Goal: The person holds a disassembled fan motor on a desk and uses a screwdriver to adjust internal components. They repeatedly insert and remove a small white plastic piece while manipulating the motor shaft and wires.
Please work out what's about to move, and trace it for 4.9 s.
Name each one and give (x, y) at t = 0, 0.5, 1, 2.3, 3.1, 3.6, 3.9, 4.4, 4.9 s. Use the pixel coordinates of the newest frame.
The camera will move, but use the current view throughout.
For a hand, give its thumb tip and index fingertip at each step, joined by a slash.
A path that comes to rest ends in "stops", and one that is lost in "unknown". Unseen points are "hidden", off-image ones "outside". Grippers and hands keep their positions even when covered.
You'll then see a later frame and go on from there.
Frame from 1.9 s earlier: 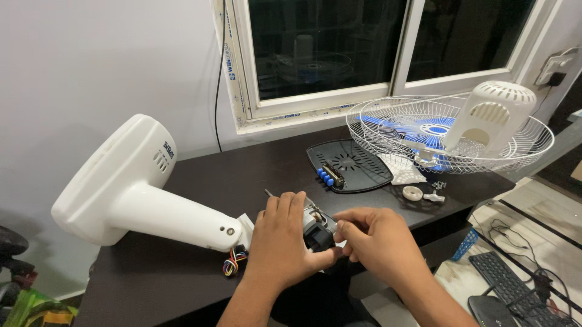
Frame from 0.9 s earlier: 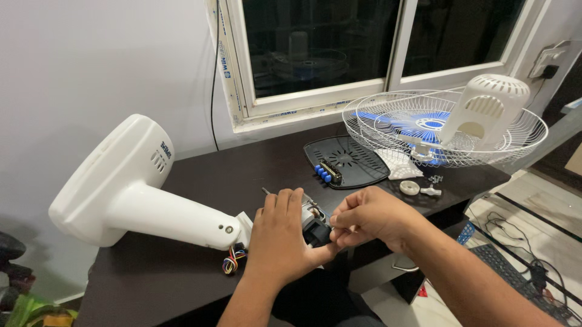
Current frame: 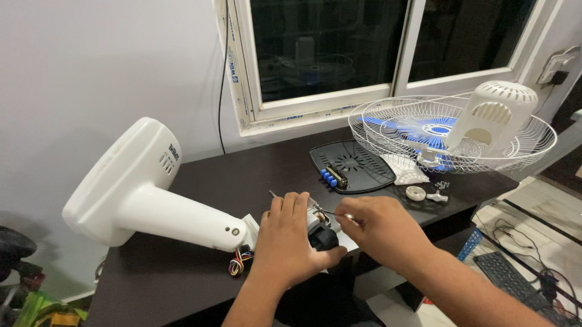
small screwdriver: (340, 214) (347, 218) (363, 232) (333, 224) (331, 224) (331, 225) (331, 223) (334, 233) (334, 242)
right hand: (338, 221)/(339, 217) (351, 225)/(344, 206) (348, 228)/(350, 217) (344, 234)/(330, 215) (340, 226)/(330, 227) (339, 230)/(332, 233) (343, 225)/(331, 228) (346, 230)/(340, 236) (347, 240)/(342, 248)

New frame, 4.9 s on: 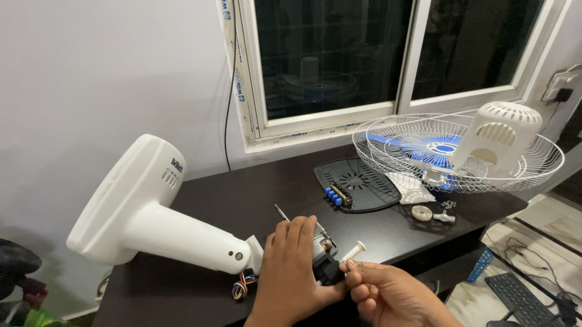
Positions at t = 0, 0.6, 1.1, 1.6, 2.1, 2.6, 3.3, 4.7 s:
left hand: (350, 280)/(309, 220) (337, 288)/(310, 222) (346, 287)/(309, 222) (344, 286)/(310, 222) (344, 287)/(310, 221) (341, 289)/(310, 221) (309, 243)/(309, 222) (308, 246)/(309, 222)
right hand: (354, 262)/(348, 269) (353, 264)/(347, 272) (351, 265)/(348, 273) (353, 266)/(349, 274) (344, 260)/(345, 274) (344, 271)/(350, 267) (347, 264)/(353, 269) unknown

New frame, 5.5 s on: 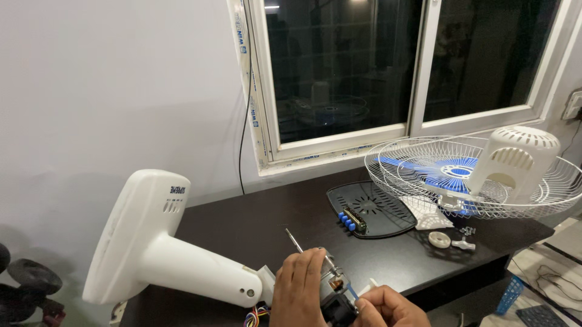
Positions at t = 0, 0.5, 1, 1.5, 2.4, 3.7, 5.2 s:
left hand: (336, 295)/(319, 252) (355, 308)/(321, 253) (333, 295)/(323, 252) (361, 315)/(321, 253) (360, 324)/(322, 254) (357, 322)/(323, 254) (355, 326)/(322, 253)
right hand: (359, 297)/(361, 304) (358, 299)/(359, 304) (361, 301)/(364, 305) (359, 304)/(364, 305) (361, 300)/(351, 301) (358, 303)/(361, 298) (357, 302)/(355, 287)

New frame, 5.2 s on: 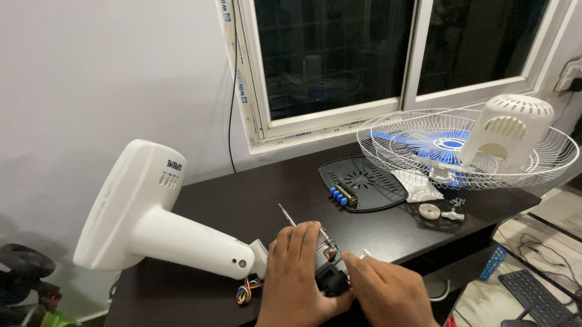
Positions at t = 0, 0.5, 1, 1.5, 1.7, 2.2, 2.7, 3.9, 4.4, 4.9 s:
small screwdriver: (342, 255) (344, 257) (344, 257) (344, 256) (341, 252) (343, 252) (344, 255) (341, 246) stops
right hand: (351, 271)/(349, 256) (349, 268)/(348, 255) (349, 269)/(348, 255) (346, 263)/(348, 255) (355, 272)/(348, 254) (350, 255)/(352, 253) (346, 249)/(349, 254) (347, 255)/(349, 244) (344, 257)/(343, 243) (344, 253)/(344, 240)

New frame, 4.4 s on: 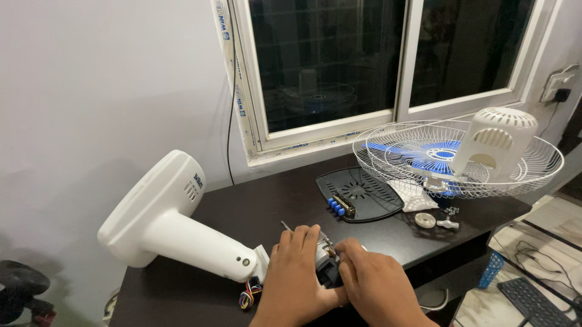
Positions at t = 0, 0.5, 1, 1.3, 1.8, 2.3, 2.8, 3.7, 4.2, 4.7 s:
right hand: (344, 261)/(342, 247) (343, 257)/(343, 245) (344, 257)/(343, 244) (345, 259)/(341, 246) (350, 256)/(351, 248) (346, 255)/(348, 247) (344, 253)/(347, 247) (347, 251)/(348, 242) (345, 252)/(349, 244) (347, 262)/(354, 254)

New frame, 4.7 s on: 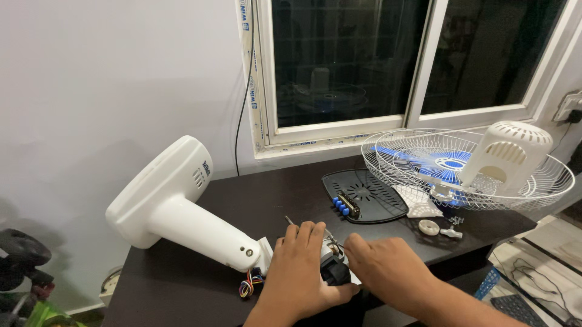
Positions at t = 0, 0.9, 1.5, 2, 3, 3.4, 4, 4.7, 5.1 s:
left hand: (352, 292)/(319, 227) (353, 291)/(320, 226) (353, 290)/(320, 226) (352, 287)/(321, 224) (352, 285)/(320, 226) (358, 287)/(320, 225) (357, 288)/(320, 226) (335, 277)/(319, 227) (345, 280)/(321, 224)
right hand: (350, 263)/(358, 255) (348, 257)/(354, 248) (354, 259)/(355, 250) (346, 247)/(350, 256) (348, 246)/(352, 257) (353, 242)/(353, 257) (354, 240)/(352, 259) (347, 248)/(351, 258) (347, 251)/(352, 252)

